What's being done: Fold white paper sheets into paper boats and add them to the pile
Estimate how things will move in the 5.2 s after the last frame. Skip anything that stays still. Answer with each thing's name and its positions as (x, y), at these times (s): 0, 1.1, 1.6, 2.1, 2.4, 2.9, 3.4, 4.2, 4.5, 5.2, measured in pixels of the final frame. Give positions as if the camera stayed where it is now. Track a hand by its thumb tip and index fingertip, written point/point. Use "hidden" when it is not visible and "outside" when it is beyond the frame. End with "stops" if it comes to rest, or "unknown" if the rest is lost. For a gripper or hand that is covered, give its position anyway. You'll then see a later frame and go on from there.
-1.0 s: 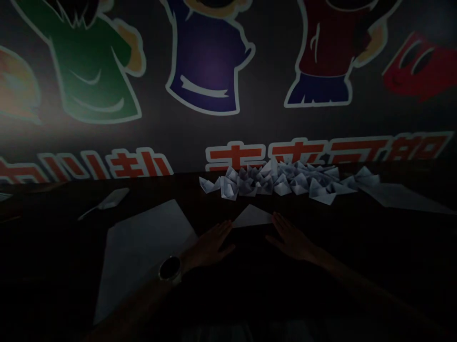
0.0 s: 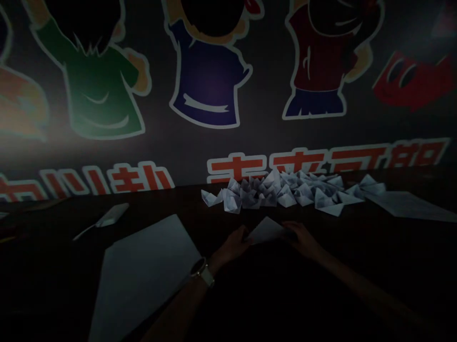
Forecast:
folded white paper: (267, 230) (267, 264) (265, 275) (264, 275) (261, 276) (258, 274) (254, 271) (255, 270) (256, 273) (255, 276)
right hand: (282, 235)/(280, 228) (257, 226)/(253, 225) (260, 236)/(246, 224) (257, 237)/(248, 222) (256, 258)/(248, 223) (255, 269)/(247, 224) (247, 252)/(245, 223) (253, 240)/(245, 224) (256, 226)/(255, 225) (258, 224)/(256, 227)

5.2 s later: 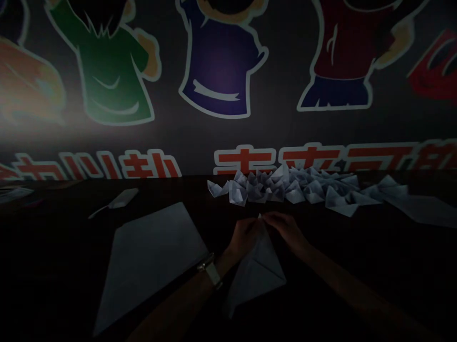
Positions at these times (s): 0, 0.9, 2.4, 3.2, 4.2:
folded white paper: (258, 268) (259, 274) (256, 284) (273, 221) (256, 208)
left hand: (262, 220)/(265, 232) (263, 222)/(262, 229) (265, 221)/(260, 233) (259, 224)/(262, 223) (243, 208)/(247, 207)
right hand: (264, 217)/(262, 220) (264, 217)/(260, 221) (258, 233)/(268, 241) (265, 222)/(267, 232) (252, 243)/(251, 250)

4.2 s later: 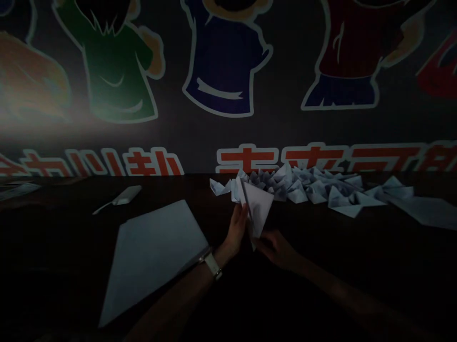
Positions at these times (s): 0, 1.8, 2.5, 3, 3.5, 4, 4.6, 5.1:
folded white paper: (258, 207) (255, 265) (258, 264) (258, 264) (258, 263) (265, 263) (279, 271) (275, 276)
left hand: (246, 206)/(249, 206) (256, 218)/(261, 221) (259, 220)/(267, 227) (265, 219)/(264, 232) (261, 219)/(260, 231) (264, 218)/(262, 231) (265, 218)/(264, 223) (264, 218)/(258, 225)
right hand: (254, 241)/(253, 248) (268, 232)/(255, 218) (267, 220)/(266, 225) (272, 213)/(271, 217) (266, 220)/(260, 216) (265, 220)/(259, 216) (266, 220)/(265, 227) (263, 223)/(264, 231)

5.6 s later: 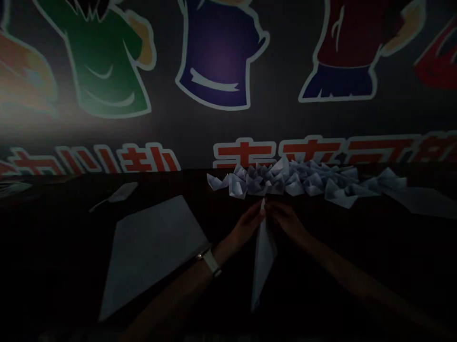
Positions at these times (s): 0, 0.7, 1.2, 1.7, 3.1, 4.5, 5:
folded white paper: (264, 254) (264, 248) (263, 231) (266, 215) (257, 214) (248, 213) (257, 226)
left hand: (266, 213)/(267, 201) (268, 218)/(274, 200) (253, 206)/(254, 196) (259, 210)/(265, 201) (249, 203)/(249, 205) (234, 195)/(240, 205) (252, 213)/(248, 216)
right hand: (267, 206)/(264, 213) (269, 209)/(264, 213) (263, 231)/(253, 219) unknown

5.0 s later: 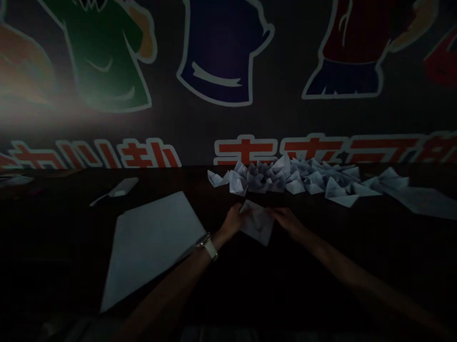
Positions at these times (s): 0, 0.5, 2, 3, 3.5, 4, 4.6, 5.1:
folded white paper: (256, 222) (259, 238) (256, 224) (257, 228) (258, 227) (260, 226) (257, 217) (263, 227)
left hand: (252, 210)/(248, 213) (259, 229)/(256, 215) (245, 230)/(255, 224) (244, 217)/(243, 219) (243, 215)/(242, 216) (246, 211)/(245, 211) (246, 205)/(249, 207) (255, 214)/(255, 208)
right hand: (265, 208)/(263, 216) (262, 221)/(263, 218) (267, 237)/(266, 222) (269, 217)/(269, 220) (269, 215)/(269, 218) (267, 212)/(271, 215) (270, 210)/(275, 215) (270, 208)/(271, 213)

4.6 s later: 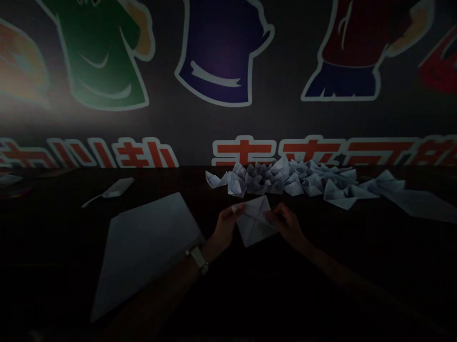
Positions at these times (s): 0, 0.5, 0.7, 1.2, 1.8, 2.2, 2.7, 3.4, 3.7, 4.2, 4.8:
folded white paper: (256, 220) (262, 231) (265, 231) (267, 231) (267, 229) (267, 232) (266, 232) (264, 235) (254, 224) (255, 225) (250, 218)
left hand: (245, 208)/(247, 209) (253, 217)/(253, 211) (255, 217)/(255, 212) (252, 213)/(256, 216) (250, 212)/(253, 216) (255, 217)/(258, 215) (253, 215)/(257, 218) (262, 226)/(262, 219) (253, 217)/(252, 216) (257, 222)/(255, 216) (251, 215)/(249, 209)
right hand: (269, 213)/(274, 218) (269, 211)/(270, 216) (271, 209)/(275, 217) (273, 208)/(279, 217) (275, 209)/(281, 217) (275, 209)/(282, 216) (274, 208)/(281, 217) (271, 209)/(273, 201) (260, 222)/(259, 224) (261, 222)/(261, 227) (264, 216)/(264, 225)

